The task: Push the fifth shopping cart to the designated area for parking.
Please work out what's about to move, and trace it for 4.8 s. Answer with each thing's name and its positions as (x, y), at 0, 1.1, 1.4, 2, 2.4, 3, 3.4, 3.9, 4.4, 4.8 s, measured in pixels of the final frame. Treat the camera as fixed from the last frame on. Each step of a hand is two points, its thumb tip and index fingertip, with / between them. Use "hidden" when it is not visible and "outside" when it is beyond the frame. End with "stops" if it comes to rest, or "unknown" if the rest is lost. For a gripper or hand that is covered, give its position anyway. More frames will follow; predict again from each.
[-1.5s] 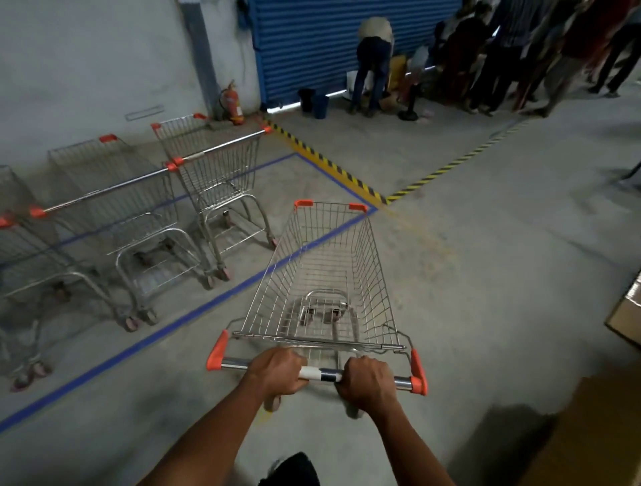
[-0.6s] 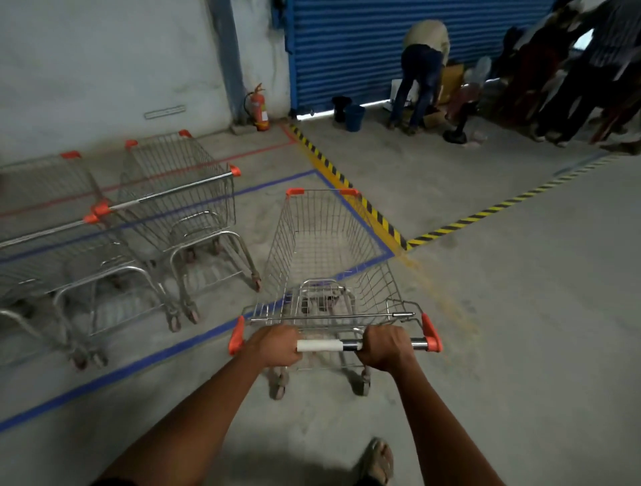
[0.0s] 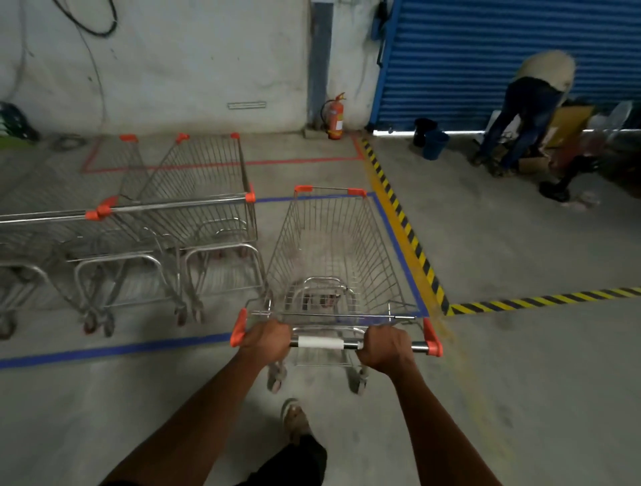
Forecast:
wire shopping cart with orange corners: (329, 271) (319, 197) (315, 191) (313, 189) (314, 191) (317, 192) stops
left hand: (279, 347)/(274, 346) (301, 224)/(297, 223) (298, 212)/(294, 212) (294, 208)/(290, 208) (292, 211)/(288, 210) (297, 215)/(292, 214) (297, 215)/(294, 208) (276, 199)/(270, 186) (185, 210)/(184, 207) (177, 216)/(173, 216)
right hand: (360, 344)/(373, 343) (352, 217)/(359, 216) (346, 204)/(353, 204) (341, 200)/(349, 200) (338, 204)/(347, 205) (341, 207)/(354, 214) (322, 214)/(335, 209) (284, 192)/(287, 192) (219, 196)/(228, 192) (224, 213)/(234, 205)

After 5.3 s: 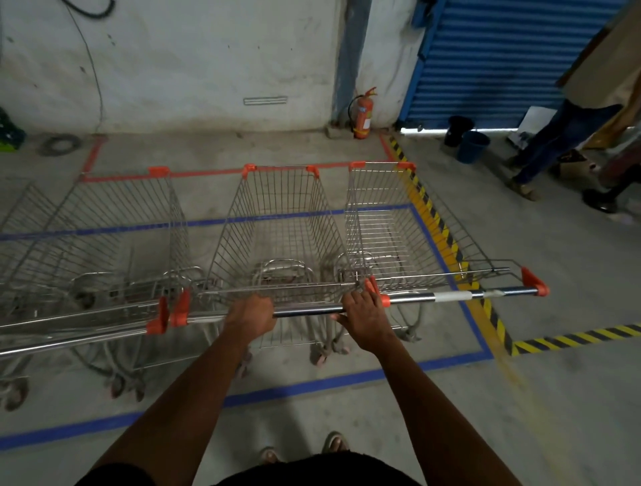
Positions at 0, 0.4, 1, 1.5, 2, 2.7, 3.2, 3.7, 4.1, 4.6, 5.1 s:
wire shopping cart with orange corners: (280, 251) (276, 251) (277, 253) (284, 251) (316, 242) stops
wire shopping cart with orange corners: (105, 266) (105, 266) (105, 266) (118, 270) (137, 266) (154, 263) (152, 267) (157, 267) (161, 259) stops
wire shopping cart with orange corners: (15, 251) (15, 251) (15, 251) (15, 251) (15, 251) (15, 251) (15, 251) outside outside outside outside
left hand: (269, 316)/(262, 314) (270, 316)/(262, 315) (270, 322)/(259, 309) (120, 348)/(108, 306) outside/(3, 353) (15, 353)/(15, 345) outside outside outside outside outside
right hand: (333, 315)/(346, 306) (332, 314)/(347, 305) (314, 294)/(322, 294) (164, 319)/(172, 305) (58, 344)/(101, 333) (72, 344)/(108, 342) (42, 343)/(70, 333) outside outside outside outside

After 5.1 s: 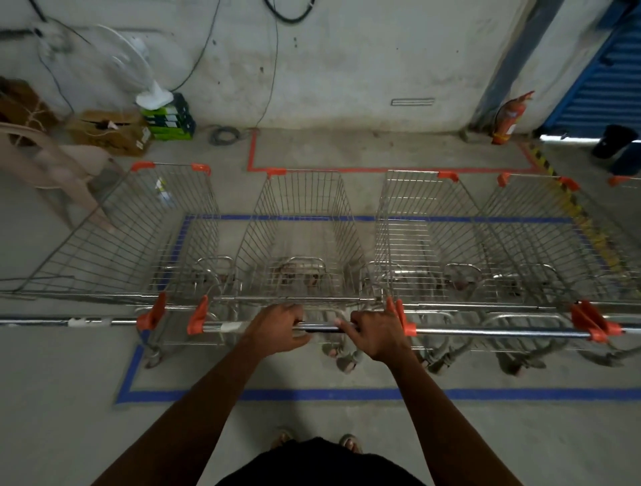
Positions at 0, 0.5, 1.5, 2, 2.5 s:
wire shopping cart with orange corners: (298, 256) (289, 260) (236, 254) stops
wire shopping cart with orange corners: (135, 246) (131, 251) (155, 253) stops
left hand: (311, 335)/(297, 323) (188, 315)/(179, 297) (88, 325)/(82, 321) stops
right hand: (338, 318)/(359, 334) (241, 294)/(257, 298) (93, 316)/(138, 322) stops

